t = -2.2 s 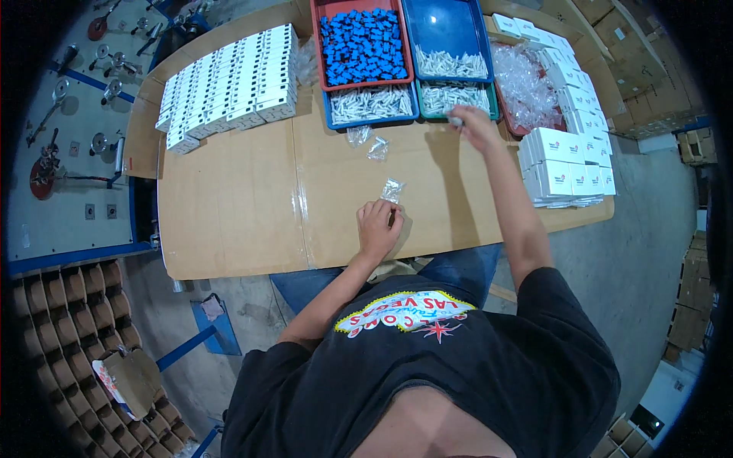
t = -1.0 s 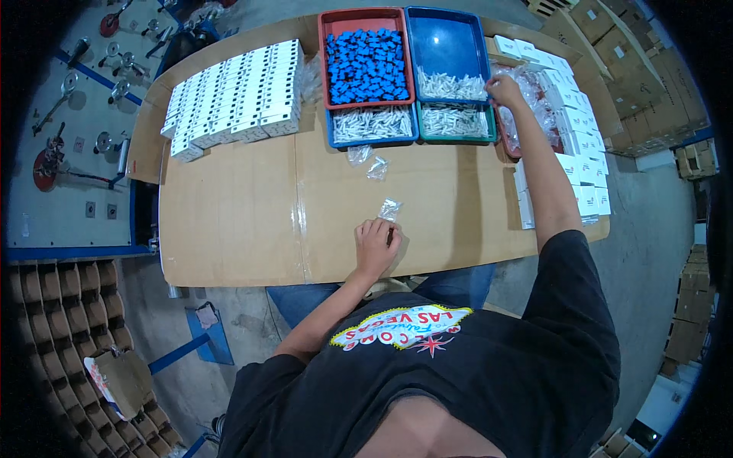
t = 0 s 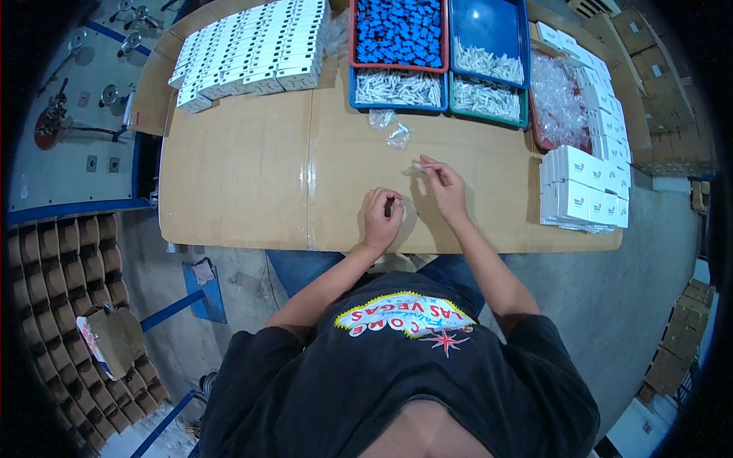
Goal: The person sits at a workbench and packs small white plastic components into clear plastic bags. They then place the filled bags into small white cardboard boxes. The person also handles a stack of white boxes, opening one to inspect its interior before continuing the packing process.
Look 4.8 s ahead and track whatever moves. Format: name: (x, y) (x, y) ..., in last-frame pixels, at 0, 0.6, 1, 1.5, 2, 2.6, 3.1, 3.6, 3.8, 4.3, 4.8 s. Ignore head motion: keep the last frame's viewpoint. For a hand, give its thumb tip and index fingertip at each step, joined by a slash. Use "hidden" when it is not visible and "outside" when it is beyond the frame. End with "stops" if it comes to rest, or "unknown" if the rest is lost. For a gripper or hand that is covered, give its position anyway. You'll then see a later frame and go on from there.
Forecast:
small clear plastic bag: (417, 168) (460, 168) (490, 125) (502, 92) (561, 87) hidden hidden hidden hidden hidden hidden
small clear plastic bag: (399, 136) (399, 136) (399, 136) (399, 136) (399, 136) (393, 140) (439, 148) (485, 153) (495, 134) (505, 94) (505, 84)
right hand: (425, 172)/(422, 166) (468, 158)/(463, 158) (482, 112)/(483, 117) (498, 86)/(500, 93) (550, 76)/(551, 79) (404, 149)/(392, 137) (439, 147)/(432, 141) (484, 139)/(483, 141) (489, 118)/(486, 123) (501, 92)/(501, 92) (499, 85)/(502, 85)

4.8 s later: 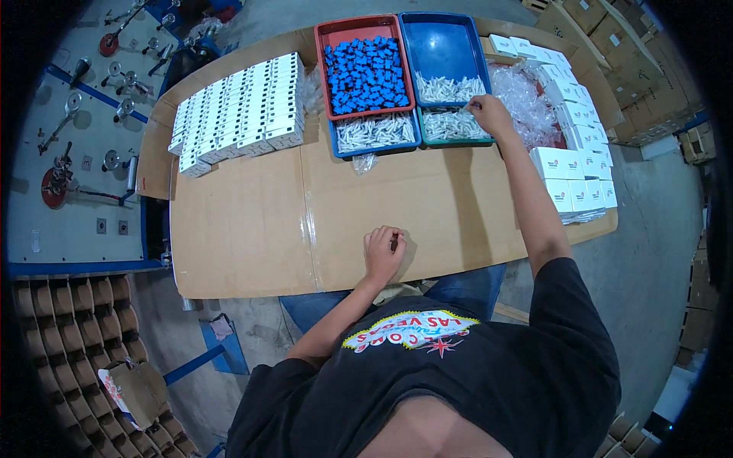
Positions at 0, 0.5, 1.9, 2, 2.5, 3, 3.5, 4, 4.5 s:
small clear plastic bag: (471, 106) (525, 89) hidden hidden hidden hidden hidden hidden hidden
small clear plastic bag: (364, 163) (364, 163) (448, 174) (453, 172) (474, 166) (476, 115) (472, 110) hidden hidden
right hand: (470, 107)/(472, 106) (517, 90)/(519, 83) (458, 166)/(452, 164) (463, 164)/(457, 160) (470, 143)/(474, 150) (478, 116)/(477, 108) (480, 112)/(477, 111) (492, 121)/(494, 113) (459, 122)/(458, 112)

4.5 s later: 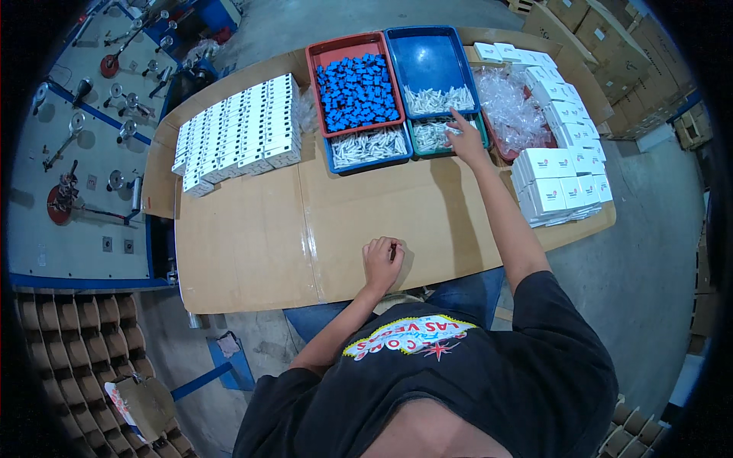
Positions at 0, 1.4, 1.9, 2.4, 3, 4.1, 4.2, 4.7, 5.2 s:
small white cardboard box: hidden hidden hidden (551, 94) (547, 82) (379, 239) (375, 241) (388, 240) (386, 241)
left hand: (401, 246)/(400, 244) (302, 318)/(290, 307) (434, 256)/(437, 236) (435, 261)/(435, 241) (436, 264)/(436, 243) (391, 251)/(371, 204) (388, 250)/(366, 205) (369, 226)/(397, 226) (378, 228)/(398, 231)
right hand: (451, 131)/(450, 121) (495, 254)/(494, 246) (524, 137)/(526, 126) (546, 97)/(557, 89) (543, 89)/(560, 80) (390, 258)/(380, 222) (387, 260)/(374, 223) (391, 263)/(388, 215) (389, 259)/(387, 219)

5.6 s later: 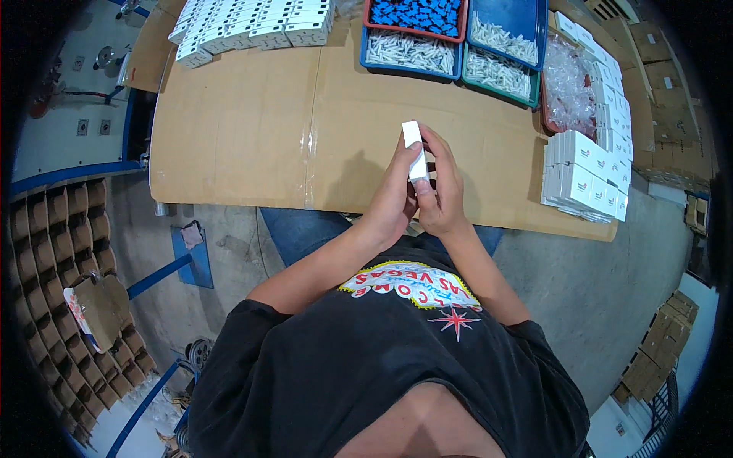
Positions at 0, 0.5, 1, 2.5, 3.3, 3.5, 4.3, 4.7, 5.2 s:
left hand: (411, 143)/(430, 155) (406, 145)/(428, 155) (405, 147)/(425, 153) (430, 167)/(406, 123) (434, 171)/(406, 124) (434, 171)/(406, 124) (387, 129)/(404, 131) (376, 124)/(401, 133) (372, 125)/(407, 140)
right hand: (417, 179)/(426, 130) (420, 179)/(424, 129) (426, 180)/(422, 132) (425, 175)/(426, 128) (438, 171)/(426, 133) (439, 170)/(427, 132) (448, 152)/(427, 137) (449, 151)/(431, 159) (446, 150)/(432, 168)

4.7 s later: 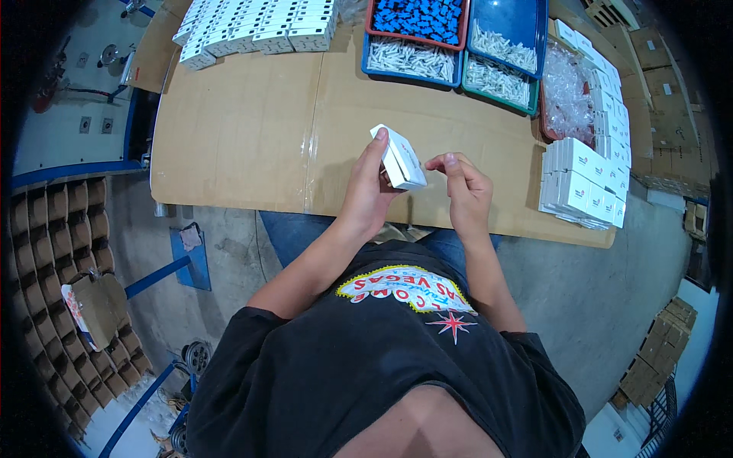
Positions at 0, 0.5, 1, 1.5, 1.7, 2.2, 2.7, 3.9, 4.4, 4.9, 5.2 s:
small white cardboard box: (400, 158) (401, 162) (399, 162) (400, 163) (400, 163) (401, 166) (417, 176) (405, 156) (412, 159) stops
left hand: (376, 130)/(401, 140) (372, 131)/(407, 146) (366, 131)/(410, 144) (370, 133)/(410, 145) (372, 134)/(411, 145) (379, 136)/(414, 145) (409, 158)/(418, 139) (406, 184)/(405, 126) (408, 157)/(415, 143) (410, 153)/(430, 163) (409, 155)/(426, 163)
right hand: (447, 158)/(429, 166) (444, 157)/(431, 174) (440, 158)/(427, 153) (438, 159)/(426, 153) (438, 159)/(426, 153) (436, 161)/(425, 155) (415, 173)/(422, 140) (402, 201)/(418, 140) (404, 193)/(420, 138) (407, 180)/(428, 139) (412, 178)/(425, 141)

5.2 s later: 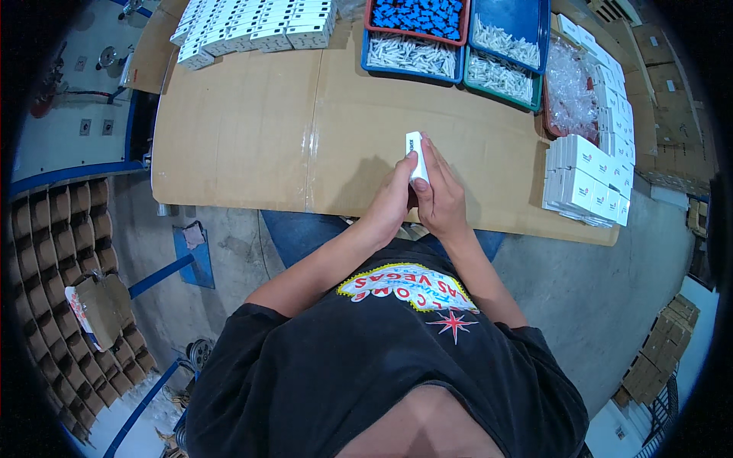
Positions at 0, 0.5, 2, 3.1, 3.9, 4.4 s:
left hand: (410, 153)/(427, 161) (410, 154)/(426, 160) (414, 166)/(412, 144) (404, 149)/(424, 159) (399, 156)/(417, 158) (415, 165)/(411, 134)
right hand: (413, 176)/(426, 139) (415, 176)/(424, 141) (441, 158)/(425, 150) (418, 181)/(421, 149) (419, 184)/(415, 154) (427, 166)/(427, 138)

